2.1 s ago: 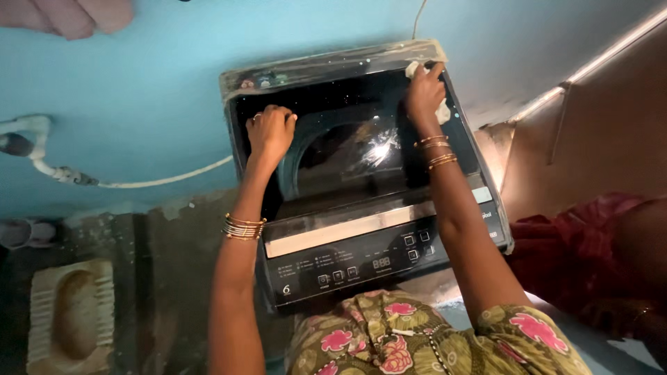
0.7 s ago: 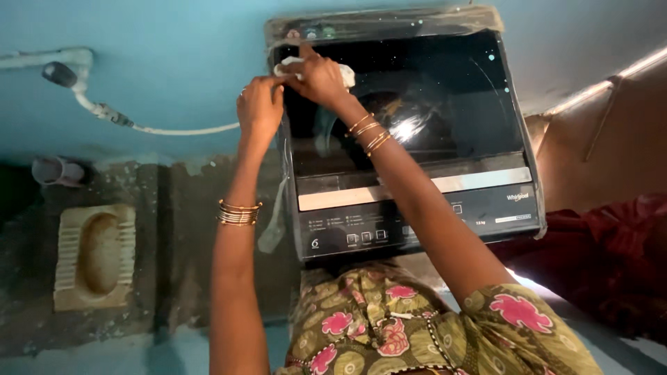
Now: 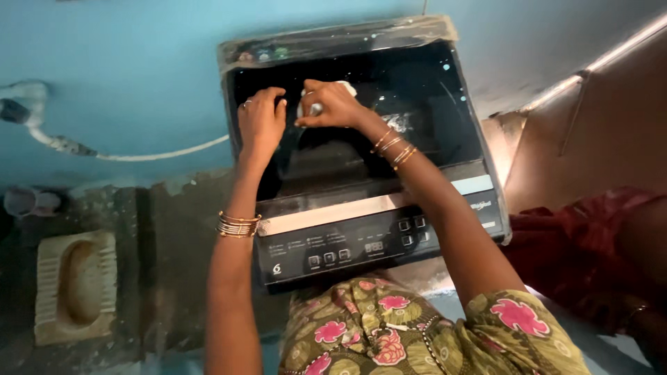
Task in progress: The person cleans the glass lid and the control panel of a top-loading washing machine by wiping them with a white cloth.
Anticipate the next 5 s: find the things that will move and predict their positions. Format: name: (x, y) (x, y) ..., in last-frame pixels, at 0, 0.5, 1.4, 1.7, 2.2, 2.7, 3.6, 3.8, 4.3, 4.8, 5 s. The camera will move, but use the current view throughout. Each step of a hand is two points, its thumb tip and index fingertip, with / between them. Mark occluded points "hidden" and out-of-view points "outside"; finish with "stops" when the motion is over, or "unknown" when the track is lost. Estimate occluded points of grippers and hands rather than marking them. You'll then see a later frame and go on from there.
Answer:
white cloth: (326, 99) (383, 77) (449, 64) (464, 79) (461, 117) (447, 148) (352, 152) (334, 153) (327, 150) (317, 152) (307, 150)
left hand: (283, 101)/(281, 92) (292, 103)/(286, 89) (287, 110)/(284, 101) (302, 102)/(297, 92) (297, 116)/(293, 106) (294, 127)/(292, 115) (309, 137)/(282, 97) (305, 138)/(273, 100) (313, 134)/(281, 96) (306, 135)/(263, 95) (365, 265)/(362, 231)
right hand: (301, 127)/(312, 116) (348, 88)/(361, 83) (421, 55)/(436, 56) (440, 71)/(455, 73) (440, 110)/(453, 116) (423, 122)/(435, 131) (314, 141)/(326, 142) (294, 145)/(301, 140) (289, 155)/(291, 144) (281, 158)/(284, 149) (269, 158)/(279, 154)

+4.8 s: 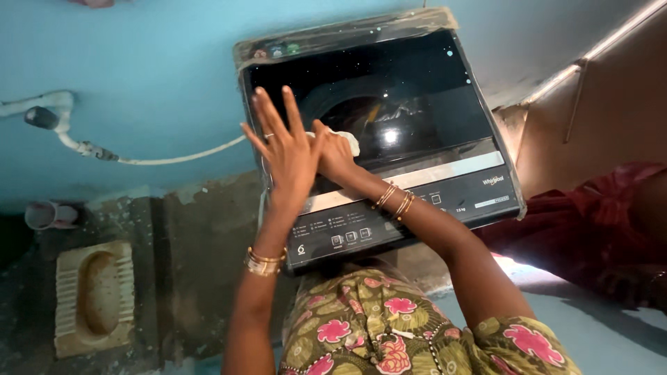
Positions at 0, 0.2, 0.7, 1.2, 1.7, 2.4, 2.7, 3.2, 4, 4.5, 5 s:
white cloth: (336, 144) (326, 141) (325, 144) (336, 137) (344, 133) (456, 114) (434, 126) (335, 149) (295, 130) (284, 84) (288, 75)
left hand: (326, 125)/(283, 86) (390, 254)/(385, 220) (393, 296)/(404, 258) (335, 127)/(310, 80) (325, 137)/(288, 91) (328, 137)/(296, 91) (325, 138)/(293, 94) (312, 141)/(280, 100) (277, 143)/(246, 106) (272, 143)/(239, 108) (270, 146)/(236, 114)
right hand: (300, 151)/(303, 141) (289, 150)/(299, 146) (288, 155)/(298, 150) (299, 142)/(304, 123) (313, 144)/(314, 134) (429, 93)/(437, 95) (405, 107)/(413, 107) (301, 152)/(302, 142) (264, 148)/(254, 132) (245, 79)/(251, 70) (247, 73)/(251, 67)

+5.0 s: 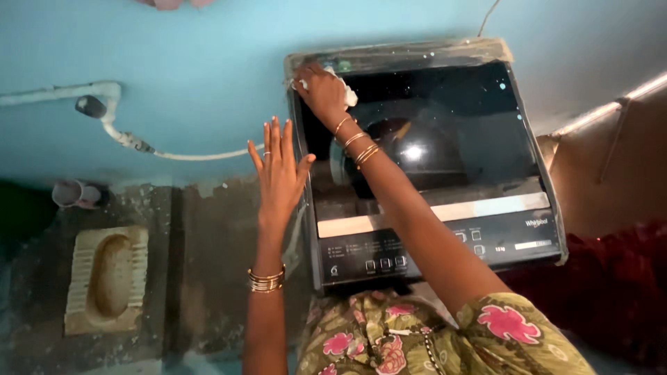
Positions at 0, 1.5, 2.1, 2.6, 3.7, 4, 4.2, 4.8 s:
white cloth: (333, 89) (345, 160) (327, 99) (325, 91) (411, 84) (452, 77) (475, 78) (494, 81)
left hand: (314, 156)/(285, 121) (325, 145)/(291, 111) (319, 150)/(286, 114) (323, 147)/(288, 112) (381, 127)/(352, 82) (385, 129)/(357, 83) (389, 128)/(361, 82) (397, 131)/(371, 84)
right hand: (295, 83)/(300, 78) (311, 179)/(311, 163) (295, 94)/(297, 87) (293, 83)/(294, 72) (382, 74)/(387, 68) (423, 68)/(430, 62) (448, 63)/(456, 59) (473, 58)/(482, 59)

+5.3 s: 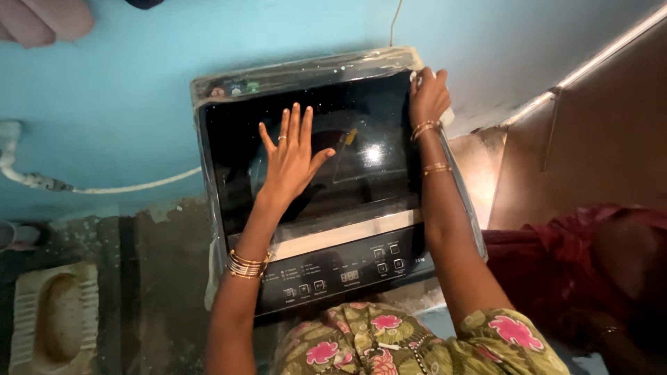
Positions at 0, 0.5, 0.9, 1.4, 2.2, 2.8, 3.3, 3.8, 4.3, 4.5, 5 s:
white cloth: (435, 100) (434, 96) (440, 115) (447, 140) (367, 179) (310, 197) (294, 199) (299, 174) (316, 161) (307, 169) (296, 166)
left hand: (334, 151)/(306, 109) (333, 155)/(306, 113) (349, 160)/(325, 118) (352, 158)/(328, 114) (313, 161)/(287, 121) (281, 163)/(254, 127) (270, 163)/(241, 127) (260, 164)/(248, 135) (290, 171)/(292, 167) (283, 151)/(285, 150) (297, 128)/(291, 118)
right hand: (415, 80)/(421, 78) (414, 73)/(421, 72) (426, 101)/(434, 101) (433, 129)/(441, 123) (344, 165)/(353, 162) (278, 188)/(284, 182) (255, 191)/(264, 183) (295, 153)/(279, 143) (350, 137)/(328, 126) (341, 156)/(337, 132) (310, 193)/(311, 150)

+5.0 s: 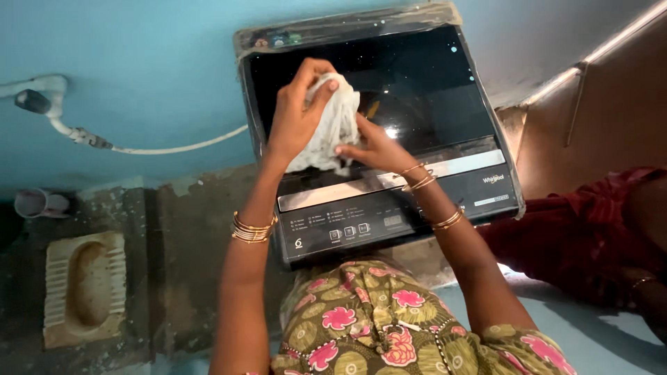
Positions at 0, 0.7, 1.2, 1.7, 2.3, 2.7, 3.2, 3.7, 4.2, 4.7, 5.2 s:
white cloth: (328, 125) (327, 142) (315, 168) (302, 135) (292, 99) (297, 110) (295, 110) (279, 105) (319, 81) (307, 88) (321, 91)
left hand: (334, 82)/(327, 72) (283, 155)/(279, 128) (332, 217)/(297, 178) (310, 167)/(278, 136) (289, 114)/(264, 92) (305, 133)/(279, 108) (305, 134)/(280, 107) (243, 105)/(248, 84) (325, 117)/(324, 102) (306, 102)/(299, 98) (303, 87)/(298, 86)
right hand: (340, 154)/(342, 110) (327, 163)/(315, 130) (327, 206)/(307, 185) (306, 166)/(288, 145) (283, 107)/(270, 95) (268, 67)/(261, 63) (269, 72)/(263, 67) (260, 73)/(252, 50) (323, 105)/(329, 104) (295, 59)/(291, 49) (283, 52)/(279, 47)

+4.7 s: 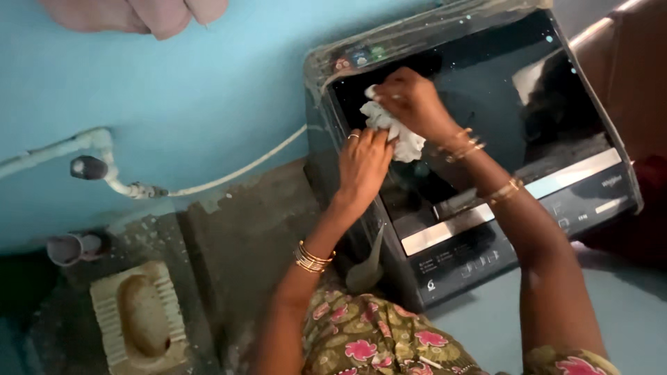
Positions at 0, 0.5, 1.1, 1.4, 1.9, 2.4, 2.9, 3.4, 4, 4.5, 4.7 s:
left hand: (394, 142)/(386, 137) (390, 125)/(383, 125) (385, 127)/(386, 120) (377, 123)/(377, 123) (382, 123)/(378, 124) (388, 131)/(389, 130) (400, 134)/(397, 130) (400, 132)/(400, 129) (395, 133)/(397, 124) stops
right hand: (383, 99)/(377, 88) (362, 90)/(356, 84) (368, 81)/(350, 72) (351, 87)/(337, 82) (346, 90)/(337, 87) (348, 100)/(344, 98) (338, 90)/(335, 87) (339, 95)/(342, 94) (351, 97)/(355, 97) (345, 94)/(349, 94) (337, 89)/(342, 88)

